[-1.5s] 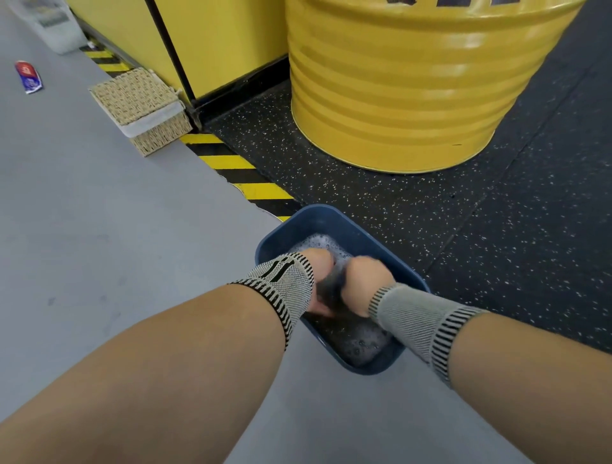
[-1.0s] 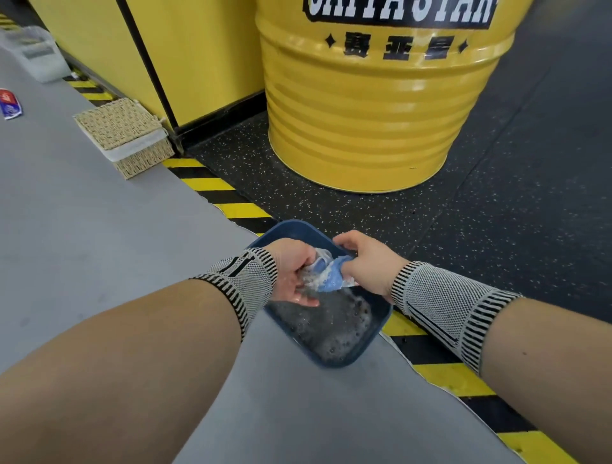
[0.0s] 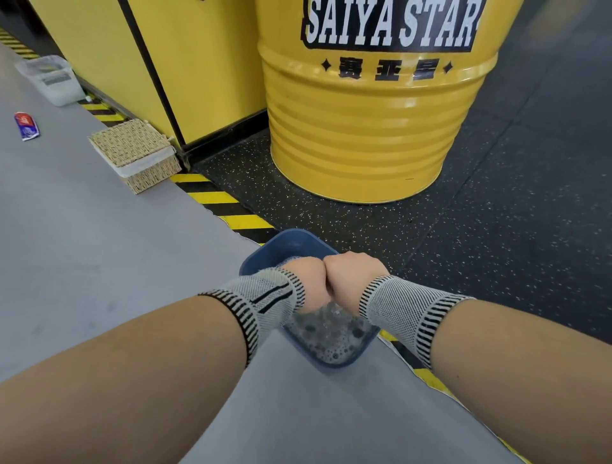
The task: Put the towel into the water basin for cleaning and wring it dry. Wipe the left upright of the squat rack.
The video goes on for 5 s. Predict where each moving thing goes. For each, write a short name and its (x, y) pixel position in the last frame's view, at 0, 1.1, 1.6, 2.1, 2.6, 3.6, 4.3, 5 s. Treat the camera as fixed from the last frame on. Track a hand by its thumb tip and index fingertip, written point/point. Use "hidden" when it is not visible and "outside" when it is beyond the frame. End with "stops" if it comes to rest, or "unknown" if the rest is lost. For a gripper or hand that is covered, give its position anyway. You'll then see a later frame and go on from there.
blue and white towel: hidden hidden (328, 267) (316, 242) (336, 243) hidden hidden hidden
left hand: (328, 285)/(323, 279) (323, 283)/(320, 282) (328, 283)/(313, 263) (302, 232)/(307, 238) (317, 229)/(327, 237) unknown
right hand: (332, 279)/(331, 272) (329, 277)/(332, 273) (331, 276)/(334, 259) (327, 239)/(339, 247) (361, 242)/(357, 250) unknown

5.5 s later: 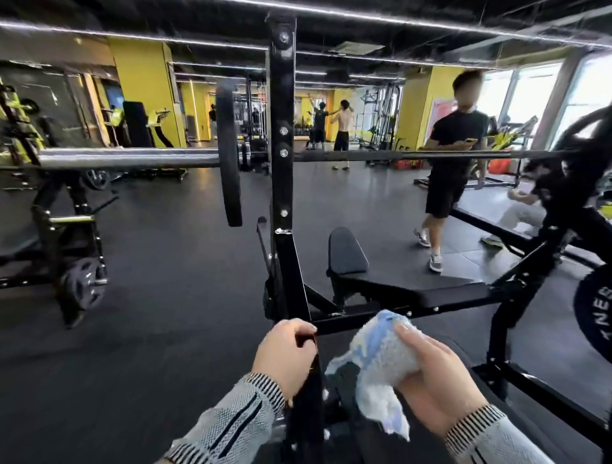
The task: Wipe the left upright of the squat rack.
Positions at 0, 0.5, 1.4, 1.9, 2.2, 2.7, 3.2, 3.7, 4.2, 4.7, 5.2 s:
blue and white towel: (381, 364) (346, 270) (359, 264) (341, 272) (349, 271) (361, 265) (351, 263) (352, 247) (335, 264) (332, 254) (271, 230)
left hand: (309, 336)/(320, 329) (322, 256)/(322, 274) (347, 242)/(345, 241) (326, 259)/(327, 261) (331, 255)/(334, 255) (333, 253)/(337, 250) (342, 240)/(353, 237) (307, 235)/(307, 228) (323, 234)/(325, 237) (309, 239)/(313, 247) (285, 246)/(264, 234)
right hand: (394, 328)/(372, 331) (357, 248)/(343, 253) (346, 236)/(340, 247) (330, 235)/(337, 257) (339, 238)/(339, 256) (349, 231)/(342, 254) (354, 258)/(325, 243) (339, 235)/(341, 233) (327, 246)/(318, 232) (319, 240)/(316, 234) (290, 241)/(277, 234)

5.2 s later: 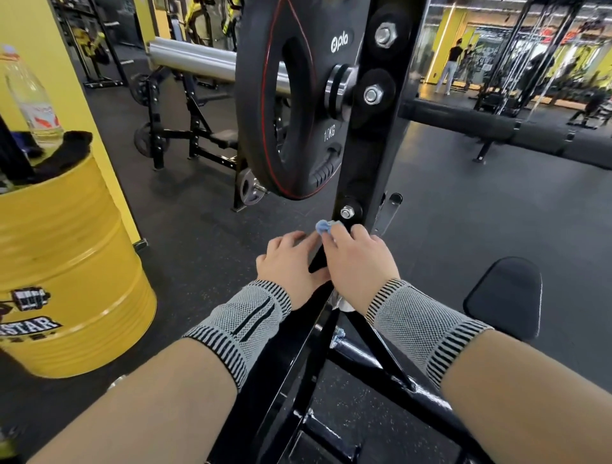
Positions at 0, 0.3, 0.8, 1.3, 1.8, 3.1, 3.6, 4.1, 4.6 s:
blue and white towel: (325, 228) (330, 231) (335, 233) (368, 322) (349, 309) (347, 305) (379, 325) (343, 307) (346, 303)
right hand: (340, 260)/(335, 238) (347, 265)/(341, 243) (354, 267)/(347, 245) (364, 248)/(351, 250) (349, 280)/(345, 243) (356, 277)/(346, 252) (399, 304)/(377, 274) (352, 279)/(345, 245) (353, 276)/(340, 247)

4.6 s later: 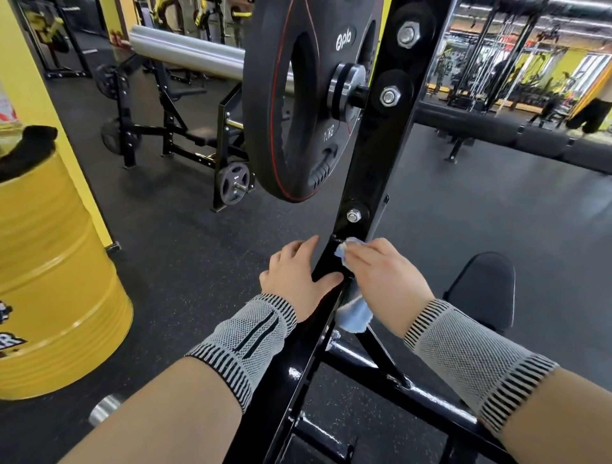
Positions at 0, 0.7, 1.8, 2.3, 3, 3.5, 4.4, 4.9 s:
blue and white towel: (353, 308) (355, 317) (337, 245) (340, 250) (385, 412) (332, 343) (332, 359) (334, 392)
left hand: (338, 269)/(314, 230) (339, 269)/(321, 233) (338, 269)/(323, 236) (337, 268)/(323, 236) (361, 404)/(358, 365) (324, 377)/(323, 347) (332, 364)/(334, 368) (325, 369)/(327, 373)
right hand: (359, 280)/(343, 250) (366, 268)/(349, 258) (352, 268)/(344, 241) (350, 259)/(342, 242) (401, 400)/(386, 388) (334, 356)/(331, 345) (339, 356)/(337, 353) (347, 365)/(346, 365)

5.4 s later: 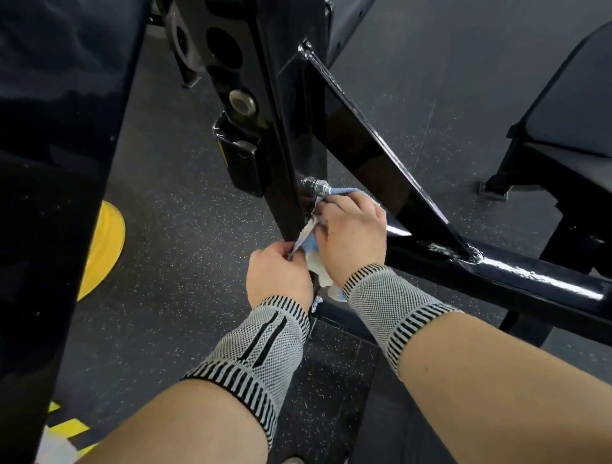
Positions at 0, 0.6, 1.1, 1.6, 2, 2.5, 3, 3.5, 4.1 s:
blue and white towel: (314, 244) (315, 243) (317, 246) (333, 232) (333, 226) (334, 222) (337, 216) (339, 212) (338, 211)
left hand: (297, 242)/(300, 244) (297, 243)/(299, 241) (286, 236)/(288, 240) (328, 258)/(319, 226) (341, 267)/(313, 220) (318, 271)/(312, 205) (318, 257)/(315, 189) (323, 249)/(318, 186) (324, 248)/(317, 187)
right hand: (316, 223)/(317, 210) (327, 234)/(319, 229) (326, 241)/(319, 213) (350, 241)/(347, 210) (343, 253)/(345, 204) (347, 247)/(345, 193) stops

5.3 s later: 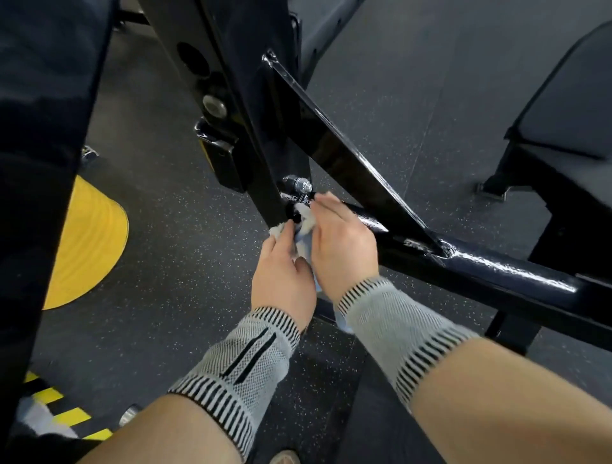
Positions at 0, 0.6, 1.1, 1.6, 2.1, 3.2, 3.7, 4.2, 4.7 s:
blue and white towel: (304, 234) (422, 290) (446, 257) (439, 261) (401, 245) (401, 249) (424, 274) (423, 264) (395, 263)
left hand: (297, 254)/(290, 214) (403, 283)/(407, 249) (442, 311)/(436, 252) (415, 302)/(420, 237) (370, 282)/(381, 228) (369, 288)/(382, 224) (364, 288)/(388, 227) (371, 291)/(386, 227) (369, 290)/(384, 224)
right hand: (312, 222)/(313, 197) (453, 281)/(454, 280) (467, 272)/(455, 248) (459, 282)/(453, 250) (394, 285)/(389, 250) (396, 300)/(394, 252) (443, 279)/(448, 273) (426, 214)/(400, 214) (401, 274)/(396, 250)

